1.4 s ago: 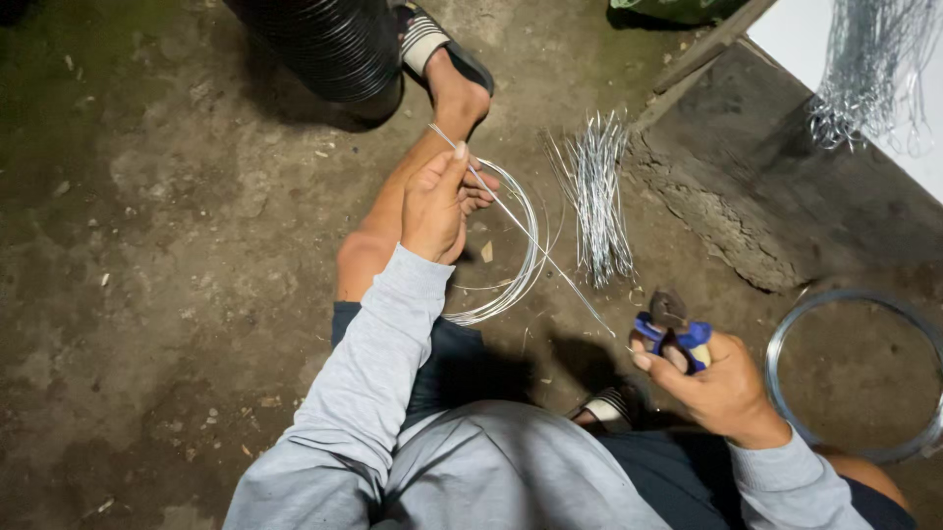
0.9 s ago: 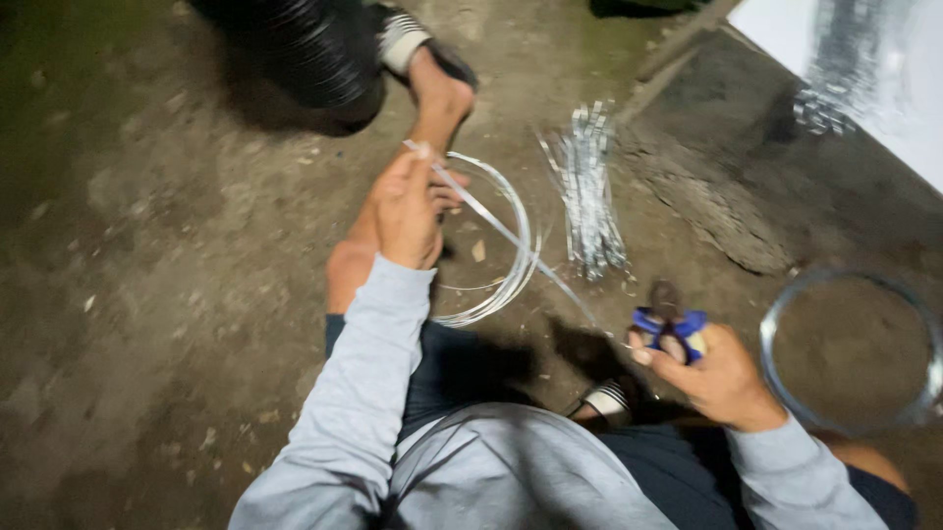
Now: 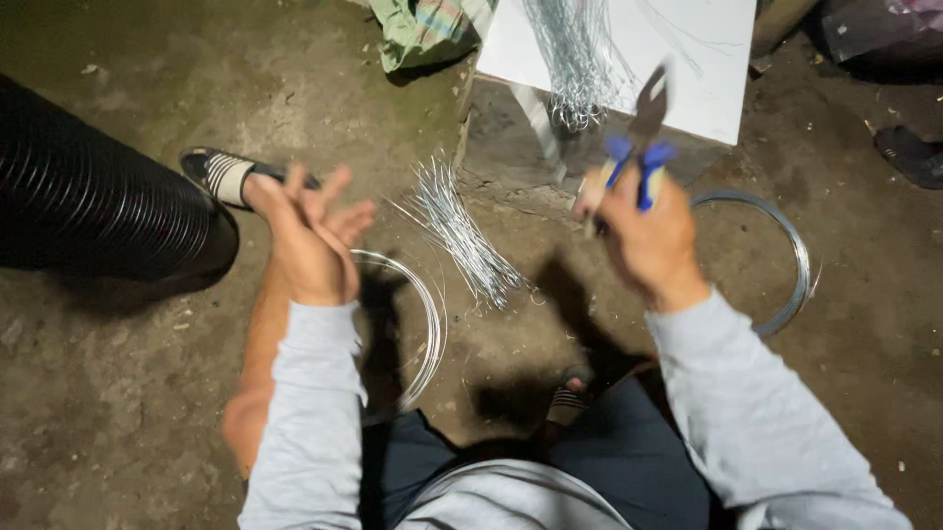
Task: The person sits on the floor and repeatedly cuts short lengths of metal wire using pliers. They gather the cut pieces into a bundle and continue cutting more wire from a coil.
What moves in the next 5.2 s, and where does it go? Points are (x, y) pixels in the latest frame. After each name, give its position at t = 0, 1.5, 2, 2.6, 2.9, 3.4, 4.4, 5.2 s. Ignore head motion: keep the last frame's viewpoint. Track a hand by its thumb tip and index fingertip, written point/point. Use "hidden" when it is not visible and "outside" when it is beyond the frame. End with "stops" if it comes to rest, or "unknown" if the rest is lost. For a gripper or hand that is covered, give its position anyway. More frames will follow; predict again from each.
blue and cream handled pliers: (638, 149) hidden hidden hidden hidden hidden (614, 147) (614, 147)
thin twisted wire strands: hidden hidden hidden (453, 312) (511, 257) (545, 236) (527, 228) (438, 284)
left hand: (269, 192)/(307, 171) (429, 340)/(429, 335) (455, 327)/(449, 304) (459, 286)/(461, 280) (518, 281)/(513, 269) (470, 308)/(462, 310) (367, 281)/(366, 282) (393, 284)/(389, 278)

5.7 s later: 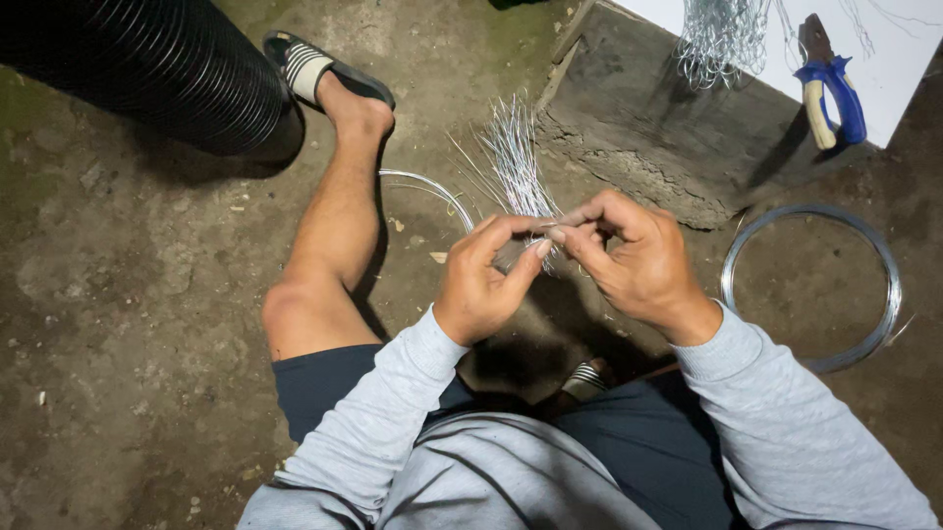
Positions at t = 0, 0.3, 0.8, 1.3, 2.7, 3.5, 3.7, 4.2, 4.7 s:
thin twisted wire strands: (545, 225) (523, 226) (460, 204) (401, 207) (402, 218) (417, 220) (418, 219) (420, 218) (451, 215)
left hand: (540, 245)/(542, 222) (531, 236)/(537, 222) (440, 189)/(426, 161) (333, 146)/(323, 112) (297, 155)/(300, 123) (284, 149)/(292, 119) (286, 147)/(297, 119) (295, 148)/(303, 116) (487, 264)/(505, 271)
right hand: (560, 229)/(569, 222) (545, 246)/(553, 238) (526, 283)/(537, 272) (525, 301)/(532, 290) (540, 293)/(541, 281) (548, 269)/(537, 269) (550, 267)/(539, 268) (551, 267)/(542, 266) (575, 254)/(568, 253)

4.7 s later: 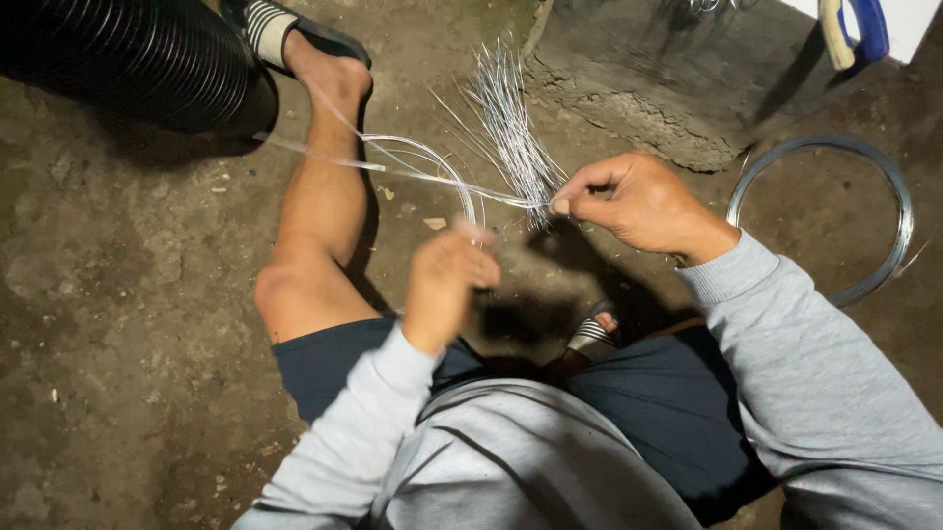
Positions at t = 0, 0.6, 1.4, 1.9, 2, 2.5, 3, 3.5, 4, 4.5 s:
thin twisted wire strands: (427, 177) (444, 250) (515, 255) (491, 232) (485, 224) (503, 218) (521, 246) (504, 218) (512, 243) (497, 217)
left hand: (469, 227)/(491, 232) (514, 269)/(537, 244) (534, 253)/(536, 238) (511, 236)/(512, 224) (506, 224)/(506, 215) (505, 219)/(495, 218) (527, 255)/(529, 246) (508, 220)/(501, 216) (520, 250)/(522, 240) (493, 225)/(495, 211)
right hand: (563, 208)/(556, 207) (564, 251)/(556, 246) (568, 229)/(555, 226) (568, 209)/(562, 196) (563, 208)/(553, 192) (531, 252)/(523, 238) (549, 217)/(536, 214) (549, 249)/(534, 233) (541, 218)/(525, 220) (540, 244)/(523, 236)

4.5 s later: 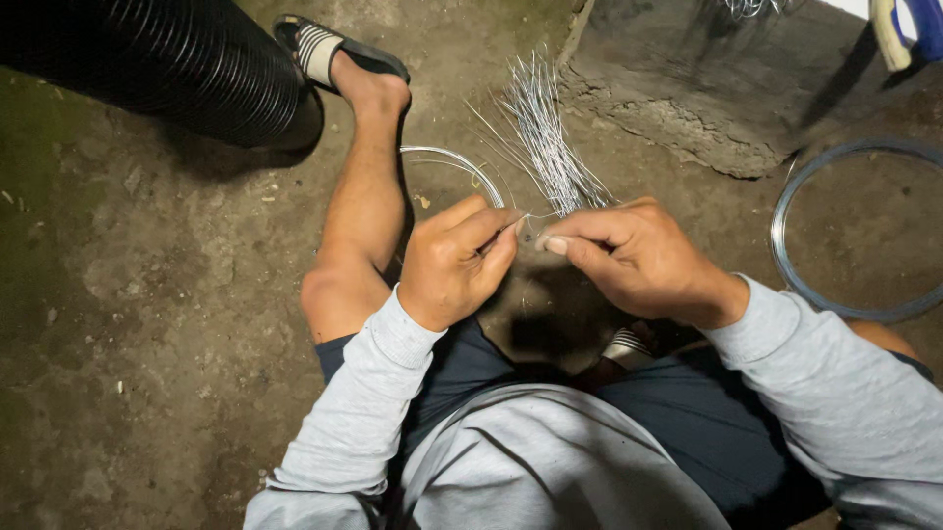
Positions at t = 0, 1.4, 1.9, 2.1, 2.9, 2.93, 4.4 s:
thin twisted wire strands: (519, 221) (535, 243) (523, 244) (514, 224) (537, 254) (534, 251) (512, 257)
left hand: (515, 229)/(517, 215) (533, 250)/(523, 249) (526, 251)/(528, 244) (511, 230)/(507, 226) (539, 261)/(538, 256) (538, 258)/(537, 253) (521, 182)/(523, 183)
right hand: (562, 247)/(545, 239) (562, 241)/(555, 240) (550, 240)/(537, 253) (540, 258)/(530, 268) (560, 226)/(554, 240) (557, 227)/(549, 242) (537, 225)/(537, 228)

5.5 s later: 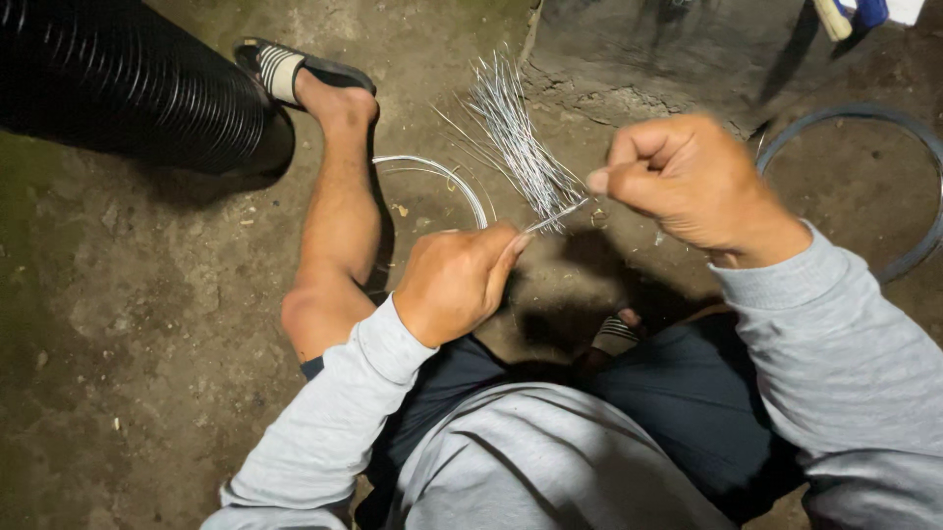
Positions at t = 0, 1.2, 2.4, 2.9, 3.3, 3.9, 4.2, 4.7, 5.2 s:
blue and cream handled pliers: (850, 15) (850, 15) (784, 12) (467, 271) (474, 275) (468, 283) (481, 280) (481, 276) (436, 291)
thin twisted wire strands: (538, 225) (413, 203) (426, 204) (469, 224) (559, 123) (582, 135) (581, 133) (538, 104) (536, 118)
left hand: (519, 250)/(505, 260) (470, 225)/(480, 224) (421, 220)/(439, 215) (459, 240)/(457, 226) (465, 248)/(464, 238) (471, 249)/(470, 239) (475, 247)/(470, 239) (450, 242)/(460, 240) (454, 239)/(465, 240)
right hand: (598, 184)/(635, 204) (523, 264)/(515, 233) (749, 62)/(757, 66) (523, 273)/(523, 287) (523, 281)/(538, 290) (521, 290)/(525, 285) (524, 287)/(537, 304) (528, 282)/(530, 265) (515, 288)/(505, 252)

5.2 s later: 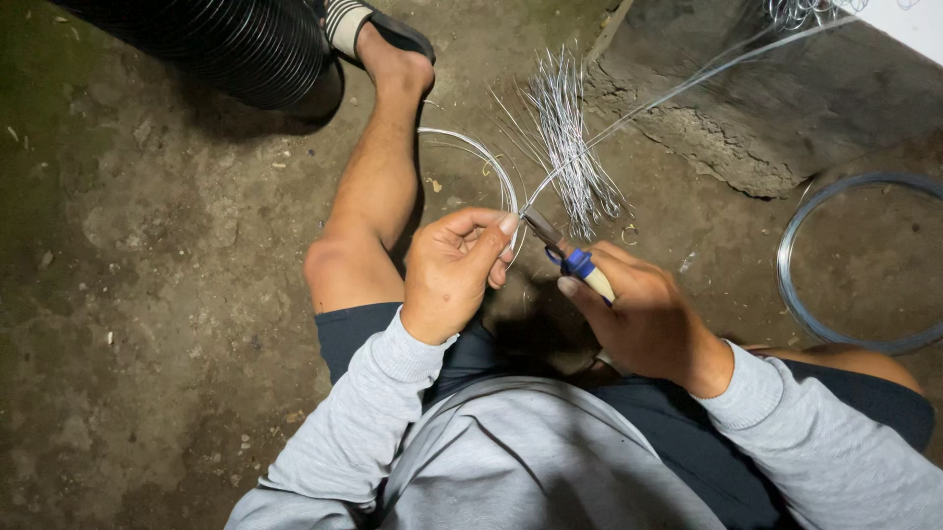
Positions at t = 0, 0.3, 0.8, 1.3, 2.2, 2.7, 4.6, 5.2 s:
blue and cream handled pliers: (570, 259) (572, 262) (578, 262) (581, 261) (600, 264) (608, 231) hidden hidden
thin twisted wire strands: (622, 121) (624, 123) (621, 121) (609, 117) (605, 114) (611, 104) hidden hidden
left hand: (510, 224)/(518, 228) (513, 226)/(519, 229) (514, 225)/(526, 230) (516, 220)/(529, 228) (526, 232)/(545, 243) (526, 234)/(552, 226) (466, 126)/(456, 129) (480, 180)/(472, 173)
right hand: (565, 285)/(561, 248) (566, 288)/(560, 249) (573, 290)/(570, 265) (574, 285)/(572, 258) (582, 275)/(581, 265) (596, 256)/(594, 233) (798, 158)/(827, 151) (727, 216)/(750, 210)

